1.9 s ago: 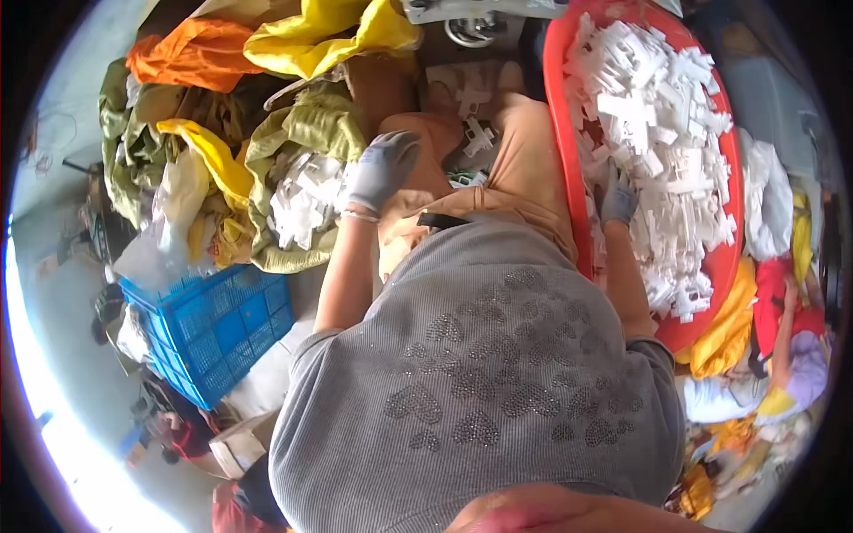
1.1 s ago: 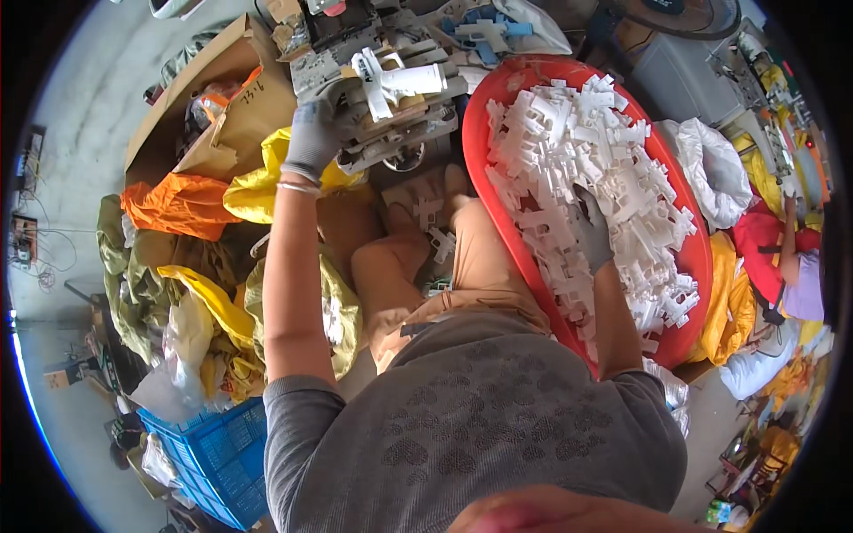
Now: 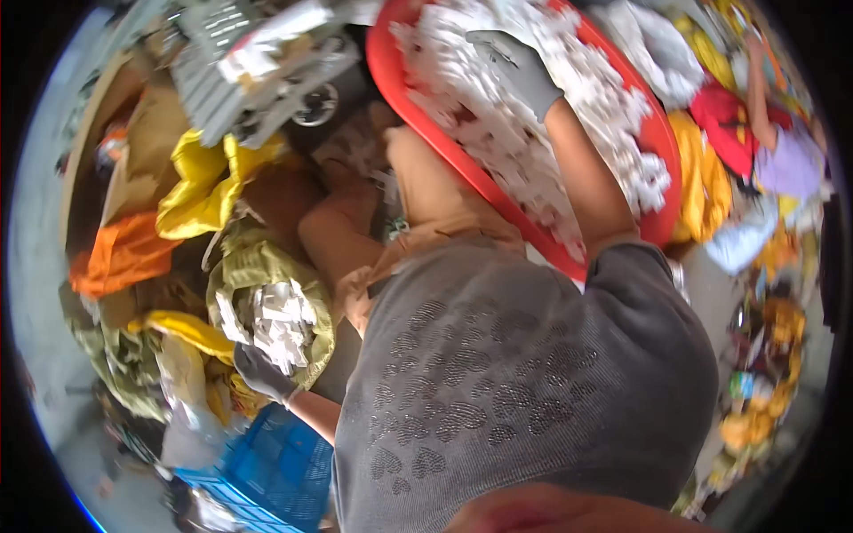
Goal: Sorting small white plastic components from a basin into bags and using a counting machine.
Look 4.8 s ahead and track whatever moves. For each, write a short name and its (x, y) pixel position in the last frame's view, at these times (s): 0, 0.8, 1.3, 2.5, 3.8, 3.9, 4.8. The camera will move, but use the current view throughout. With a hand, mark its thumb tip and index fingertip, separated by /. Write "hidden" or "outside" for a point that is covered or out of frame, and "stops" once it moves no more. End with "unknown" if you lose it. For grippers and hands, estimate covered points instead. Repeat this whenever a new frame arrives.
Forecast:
white plastic toy gun shell: (271, 40) (271, 40) (269, 32) (281, 306) hidden hidden hidden
white plastic toy gun shell: hidden hidden (468, 56) (245, 49) (278, 34) (243, 28) (256, 322)
white plastic toy gun shell: hidden hidden hidden hidden (474, 38) outside (280, 38)
left hand: (243, 346)/(236, 345) (224, 242)/(218, 229) (241, 75)/(228, 58) (260, 290)/(255, 282) (239, 72)/(233, 53) (210, 77)/(204, 62) (235, 329)/(231, 329)
right hand: (483, 53)/(472, 40) (481, 166)/(478, 149) (499, 84)/(495, 68) (496, 158)/(490, 153) (526, 39)/(518, 19) (495, 14)/outside (488, 107)/(484, 98)

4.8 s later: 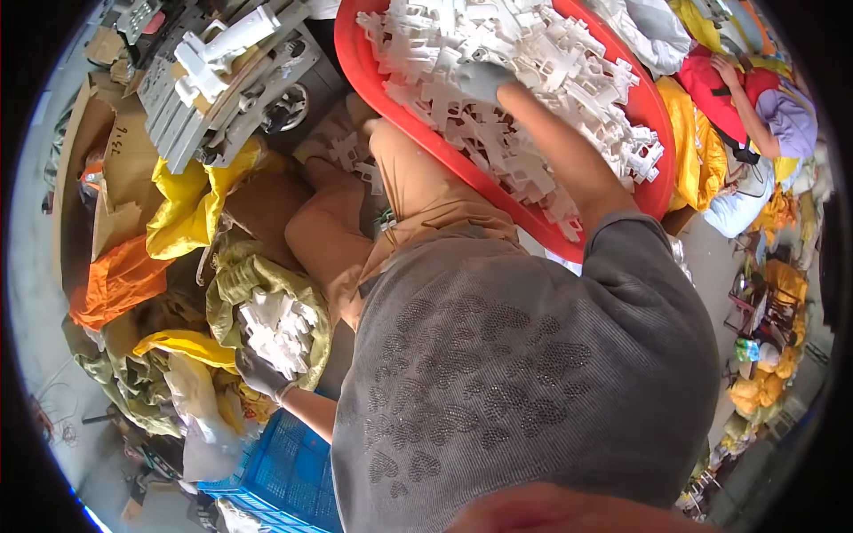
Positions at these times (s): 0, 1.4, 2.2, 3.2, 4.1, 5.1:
white plastic toy gun shell: (220, 55) (220, 55) (201, 73) (205, 301) (266, 305) hidden
white plastic toy gun shell: hidden (466, 89) outside (212, 66) (219, 57) (219, 57)
olive green woven sack: (269, 317) (269, 317) (269, 317) (269, 317) (268, 338) (255, 302)
left hand: (242, 349)/(239, 349) (182, 175)/(164, 162) (187, 118)/(158, 102) (226, 314)/(200, 314) (236, 345)/(236, 344) (270, 326)/(254, 320)
right hand: (457, 84)/(452, 74) (501, 105)/(495, 95) outside (254, 28)/(235, 16) (279, 268)/(294, 265) (389, 212)/(382, 195)

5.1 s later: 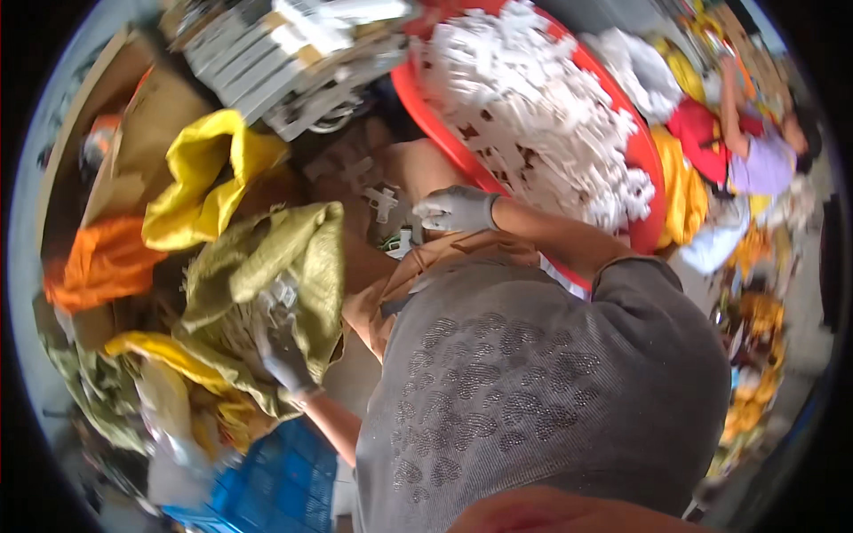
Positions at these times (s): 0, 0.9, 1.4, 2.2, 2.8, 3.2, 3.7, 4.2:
white plastic toy gun shell: (333, 19) (333, 19) (333, 19) (327, 21) (210, 119) (230, 330) hidden hidden
white plastic toy gun shell: hidden (472, 94) (472, 155) (494, 76) (338, 9) (333, 15) (343, 15) (343, 15)
olive green woven sack: (267, 300) (280, 302) (280, 302) (280, 302) (280, 302) (280, 302) (268, 306) (268, 276)
left hand: (274, 330)/(257, 321) (387, 216)/(385, 200) (455, 173)/(451, 175) (291, 58)/(276, 31) (197, 179)/(185, 170) (245, 358)/(237, 358) (231, 271)/(219, 265) (222, 247)/(214, 240)
right hand: (425, 227)/(416, 210) (489, 114)/(480, 108) (503, 148)/(502, 116) (519, 110)/(506, 82) (380, 21)/outside (372, 16)/(343, 2) (346, 268)/(316, 267) (431, 173)/(418, 163)

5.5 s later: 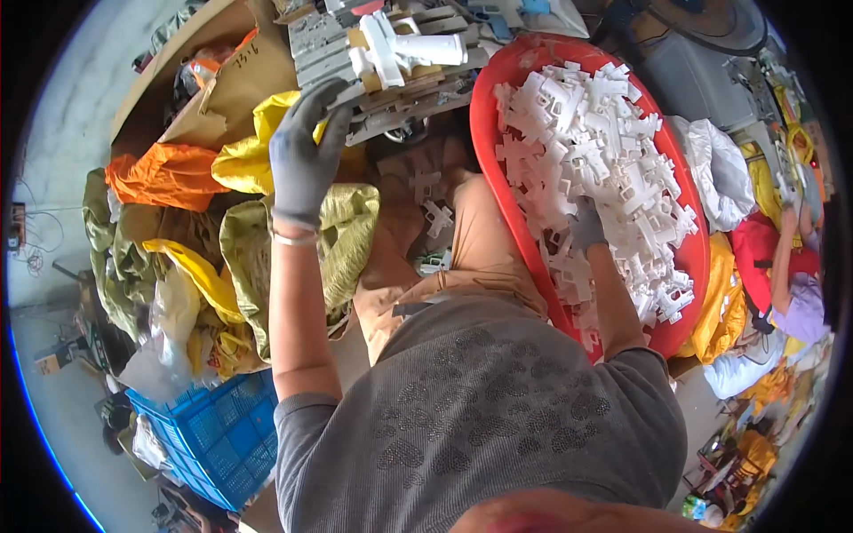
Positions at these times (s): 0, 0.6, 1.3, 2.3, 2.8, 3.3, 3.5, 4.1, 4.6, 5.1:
white plastic toy gun shell: (404, 49) (404, 49) (404, 49) (305, 140) (258, 255) hidden hidden hidden hidden hidden
white plastic toy gun shell: hidden hidden (526, 207) (405, 44) (407, 51) (407, 51) (407, 51) (407, 51) (407, 51) (395, 31)
left hand: (346, 109)/(338, 86) (361, 76)/(346, 48) (368, 76)/(348, 46) (280, 185)/(270, 164) (247, 288)/(237, 278) (311, 240)/(306, 229) (333, 277)/(325, 265) (321, 219)/(315, 203) (345, 88)/(337, 59) (351, 66)/(343, 45)
right hand: (570, 216)/(571, 201) (568, 204)/(568, 191) (533, 222)/(530, 215) (461, 67)/(440, 36) (525, 114)/(519, 95) (534, 186)/(533, 187) (527, 176)/(529, 164) (566, 234)/(570, 217) (580, 211)/(582, 194) (575, 127)/(567, 107)

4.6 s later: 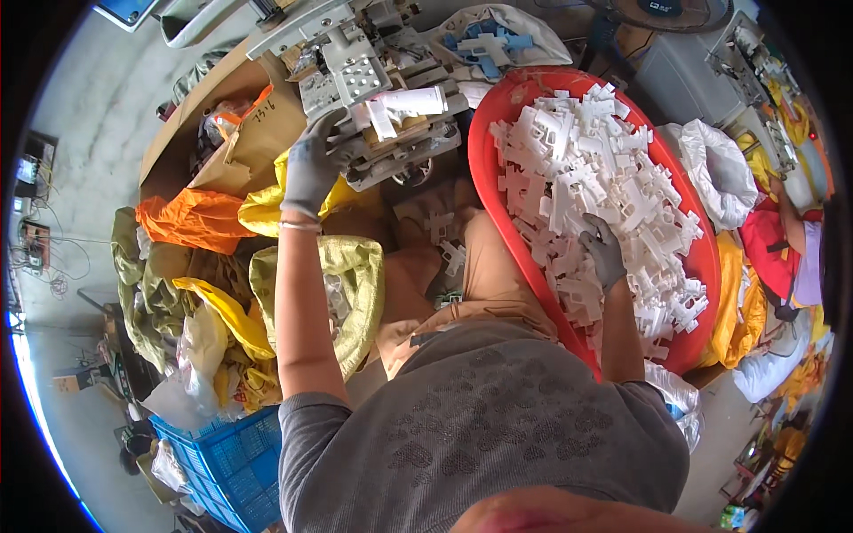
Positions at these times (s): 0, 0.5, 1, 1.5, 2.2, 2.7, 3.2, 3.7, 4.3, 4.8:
white plastic toy gun shell: (401, 107) (388, 90) (284, 273) (323, 303) hidden hidden hidden hidden hidden hidden
white plastic toy gun shell: hidden (529, 126) (397, 105) (398, 104) (398, 104) (398, 104) (398, 104) (356, 137) hidden hidden
white plastic toy gun shell: hidden hidden hidden hidden (563, 231) (562, 225) (543, 196) (494, 113) (396, 102) (396, 104)
left hand: (352, 141)/(344, 116) (356, 122)/(347, 104) (286, 302)/(276, 294) (310, 320)/(304, 313) (339, 297)/(335, 287) (318, 223)/(314, 208) (362, 129)/(355, 103) (335, 170)/(320, 150) (305, 311)/(301, 303) (354, 289)/(351, 277)
right hand: (583, 235)/(584, 218) (560, 155)/(551, 137) (433, 105)/(414, 88) (553, 204)/(553, 198) (570, 251)/(571, 231) (575, 243)/(577, 226) (568, 227)/(567, 208) (536, 145)/(529, 123) (448, 102)/(433, 79) (569, 228)/(573, 208)

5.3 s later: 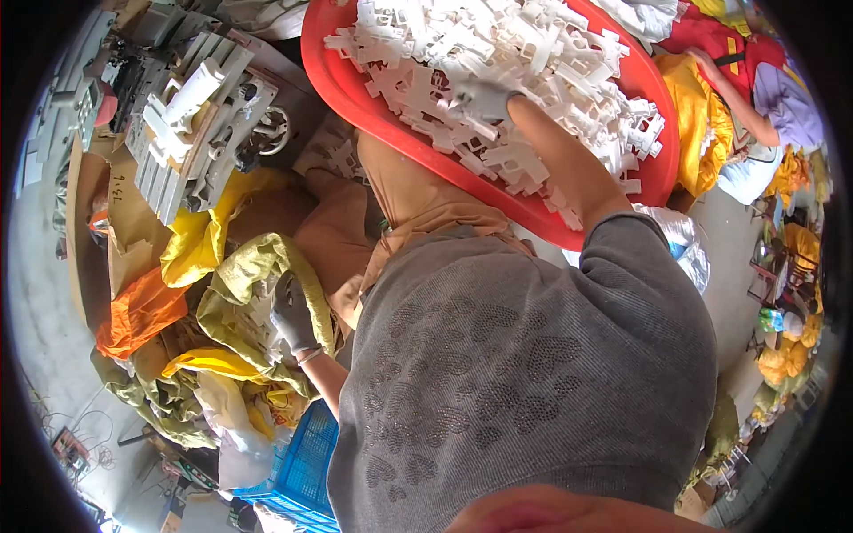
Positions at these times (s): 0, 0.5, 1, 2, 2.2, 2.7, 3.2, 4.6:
white plastic toy gun shell: (179, 111) (179, 111) (179, 111) (242, 334) (270, 314) hidden hidden hidden
white plastic toy gun shell: hidden hidden (464, 102) (206, 88) (203, 89) (184, 115) (184, 115) (208, 88)
left hand: (293, 280)/(287, 272) (264, 266)/(259, 255) (174, 178)/(154, 164) (261, 351)/(253, 348) (271, 336)/(263, 333) (276, 305)/(270, 297) (285, 304)/(280, 297) (167, 154)/(156, 134)
right hand: (452, 114)/(457, 100) (472, 150)/(470, 130) (475, 119)/(469, 99) (209, 94)/(177, 96) (215, 85)/(184, 84) (428, 96)/(427, 75) (406, 81)/(424, 62) (456, 84)/(448, 62)

